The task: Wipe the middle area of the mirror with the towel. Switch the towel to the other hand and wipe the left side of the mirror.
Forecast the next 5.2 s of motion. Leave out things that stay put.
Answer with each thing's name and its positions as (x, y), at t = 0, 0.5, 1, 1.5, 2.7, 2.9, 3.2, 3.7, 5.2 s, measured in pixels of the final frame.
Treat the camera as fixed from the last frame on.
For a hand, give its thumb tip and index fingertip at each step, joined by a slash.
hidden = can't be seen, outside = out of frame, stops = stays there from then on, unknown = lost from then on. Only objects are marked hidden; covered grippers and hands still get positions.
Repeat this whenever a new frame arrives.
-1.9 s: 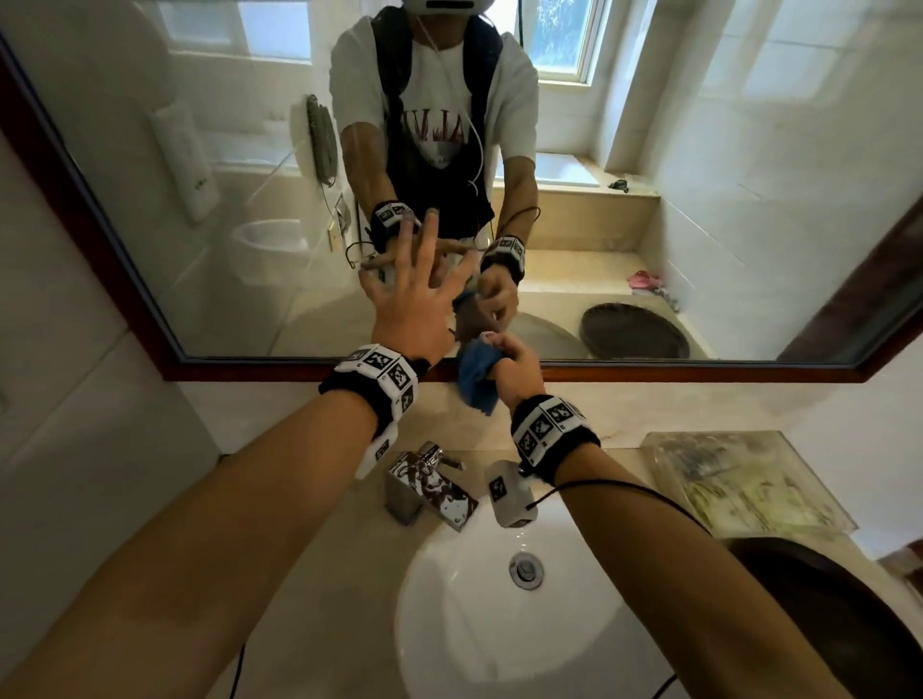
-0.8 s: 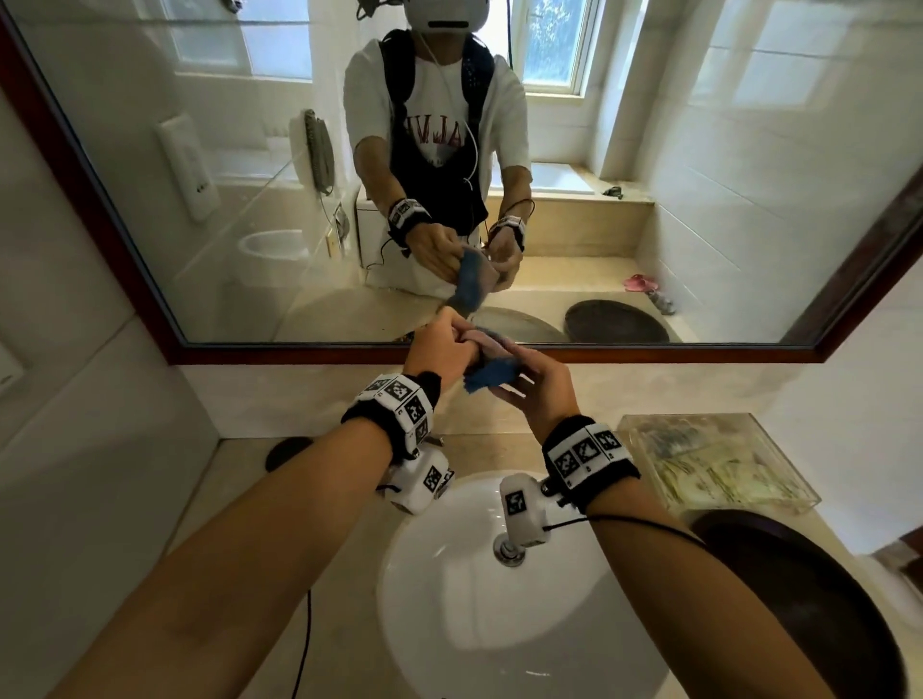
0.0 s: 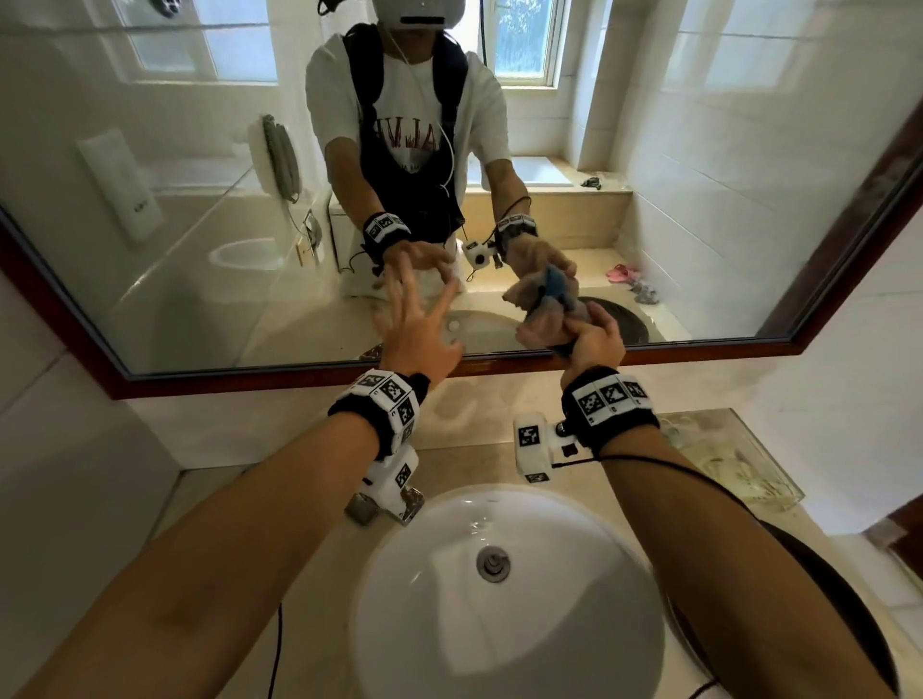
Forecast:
blue and gray towel: (549, 320) (460, 312) (594, 318) (578, 328) (390, 361) (427, 344) (391, 338) (282, 370) (204, 363)
left hand: (461, 340)/(457, 273) (450, 319)/(452, 251) (472, 331)/(464, 245) (463, 330)/(465, 248) (309, 360)/(332, 277) (309, 362)/(328, 280) (279, 347)/(285, 263) (259, 353)/(262, 273) (195, 365)/(193, 341)
right hand: (563, 327)/(581, 304) (467, 325)/(467, 309) (616, 310)/(621, 290) (593, 322)/(592, 303) (399, 349)/(390, 332) (442, 334)/(436, 316) (406, 328)/(397, 309) (284, 360)/(275, 348) (230, 365)/(206, 348)

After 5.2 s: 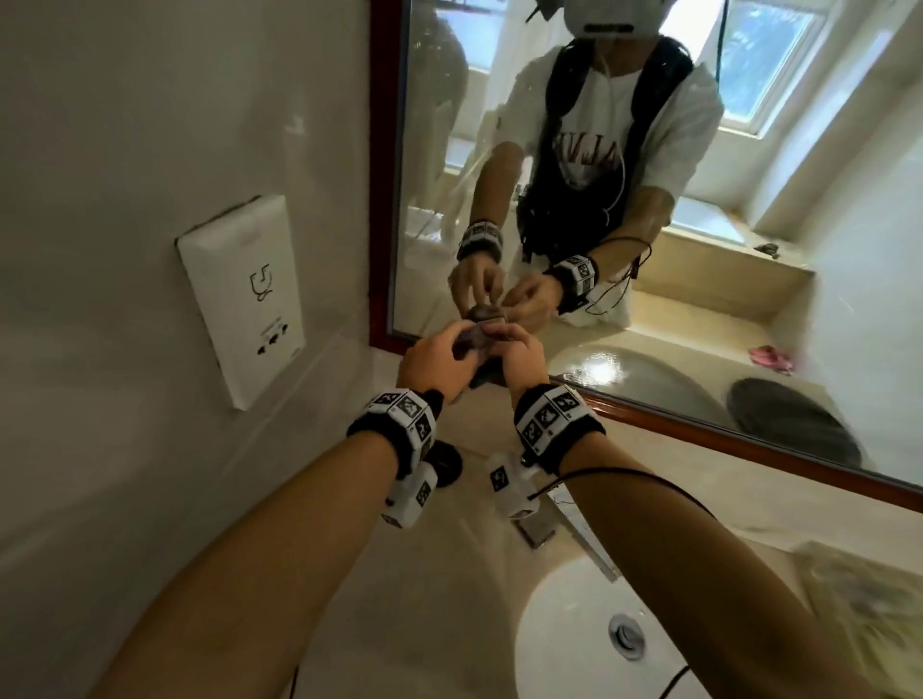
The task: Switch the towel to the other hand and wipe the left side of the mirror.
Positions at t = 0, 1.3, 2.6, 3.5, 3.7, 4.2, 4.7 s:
blue and gray towel: (477, 347) (451, 26) (482, 141) (428, 127) (426, 148) (415, 283) (421, 316)
left hand: (475, 348)/(472, 323) (475, 26)/outside (514, 178)/(539, 143) (460, 157)/(487, 119) (450, 190)/(480, 154) (439, 324)/(466, 303) (441, 353)/(471, 327)
right hand: (497, 357)/(483, 334) (579, 84)/outside (563, 198)/(599, 131) (562, 198)/(594, 137) (548, 229)/(558, 164) (536, 245)/(546, 188) (537, 248)/(545, 193)

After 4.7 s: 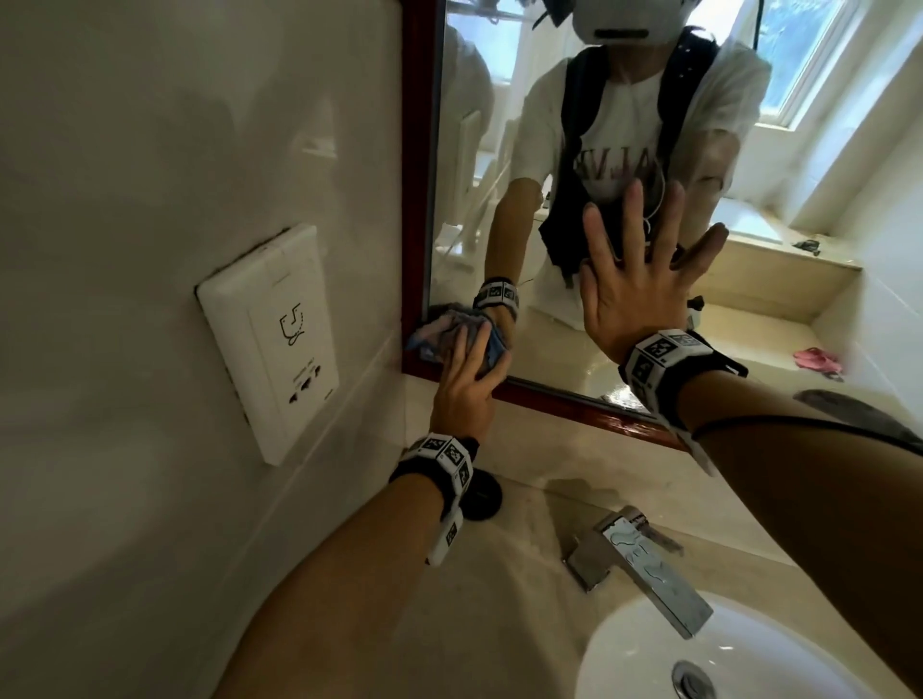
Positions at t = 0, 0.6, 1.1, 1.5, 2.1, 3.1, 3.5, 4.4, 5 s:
blue and gray towel: (456, 340) (513, 274) (523, 358) (548, 290) (602, 363) (698, 320) (674, 413) (712, 420) (775, 407)
left hand: (477, 379)/(509, 350) (543, 318)/(562, 282) (533, 396)/(563, 373) (559, 345)/(599, 313) (597, 406)/(639, 388) (704, 376)/(747, 353) (674, 455)/(703, 453) (717, 462)/(745, 460) (779, 459)/(805, 454)
right hand: (587, 265)/(595, 203) (618, 311)/(620, 253) (616, 311)/(622, 253) (681, 328)/(686, 255) (742, 338)/(764, 264) (800, 362)/(818, 291) (842, 383)/(873, 313) (845, 386)/(865, 321) outside

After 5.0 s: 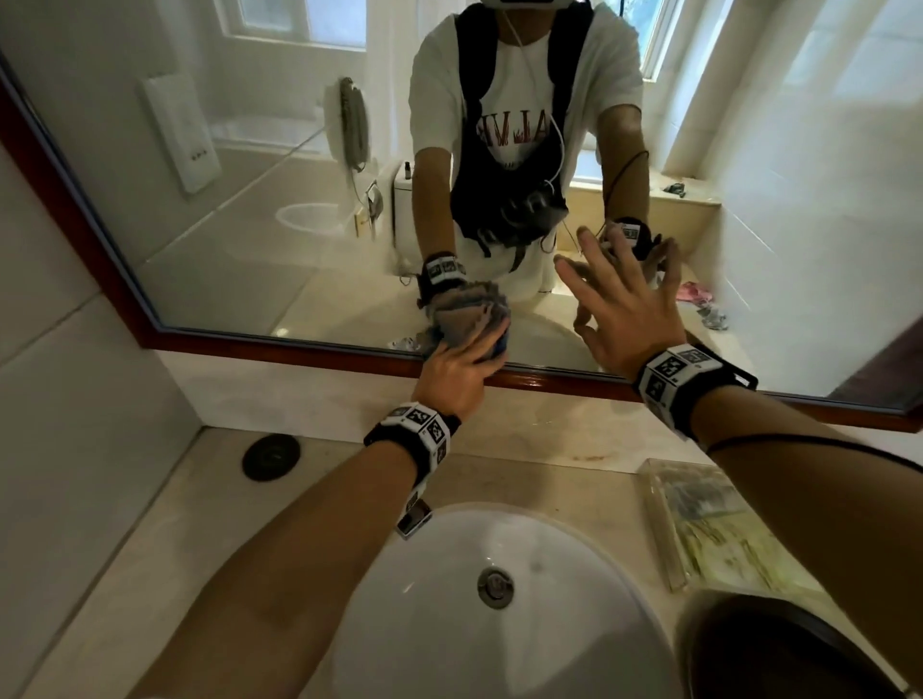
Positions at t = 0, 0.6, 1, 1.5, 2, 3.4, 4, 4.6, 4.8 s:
blue and gray towel: (472, 323) (493, 294) (502, 350) (542, 304) (554, 348) (615, 359) (655, 300) (687, 316) (688, 304)
left hand: (475, 368)/(505, 361) (498, 345)/(539, 323) (508, 392)/(534, 383) (533, 346)/(580, 296) (547, 385)/(586, 359) (621, 391)/(637, 388) (661, 343)/(689, 327) (695, 359)/(709, 350) (695, 350)/(723, 333)
right hand: (588, 328)/(563, 257) (592, 331)/(576, 266) (615, 339)/(592, 279) (645, 352)/(634, 290) (646, 356)/(636, 293) (713, 354)/(725, 279) (744, 359)/(765, 281) (743, 358)/(767, 283) (779, 363)/(807, 284)

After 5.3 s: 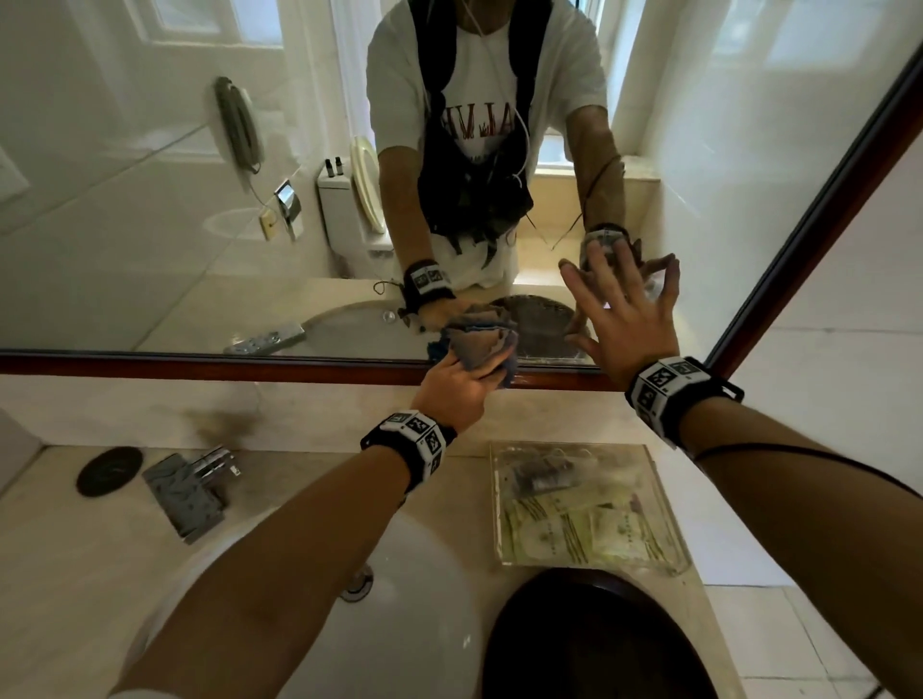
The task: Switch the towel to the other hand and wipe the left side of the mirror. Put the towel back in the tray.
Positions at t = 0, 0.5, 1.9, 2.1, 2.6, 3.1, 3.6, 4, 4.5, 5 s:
blue and gray towel: (477, 349) (509, 300) (586, 318) (604, 307) (626, 384) (636, 410) (595, 492) (581, 563) outside outside
left hand: (482, 381)/(506, 373) (518, 340)/(543, 328) (584, 367)/(614, 361) (602, 360)/(634, 352) (631, 411)/(645, 419) (623, 421)/(657, 414) (569, 488)/(616, 434) (566, 585)/(569, 508) outside/(504, 636) outside/(495, 651)
right hand: (573, 338)/(570, 262) (600, 343)/(605, 266) (675, 350)/(679, 270) (698, 350)/(702, 268) (706, 354)/(711, 271) (690, 396)/(702, 354) (627, 480)/(598, 472) (590, 589)/(577, 566) outside outside

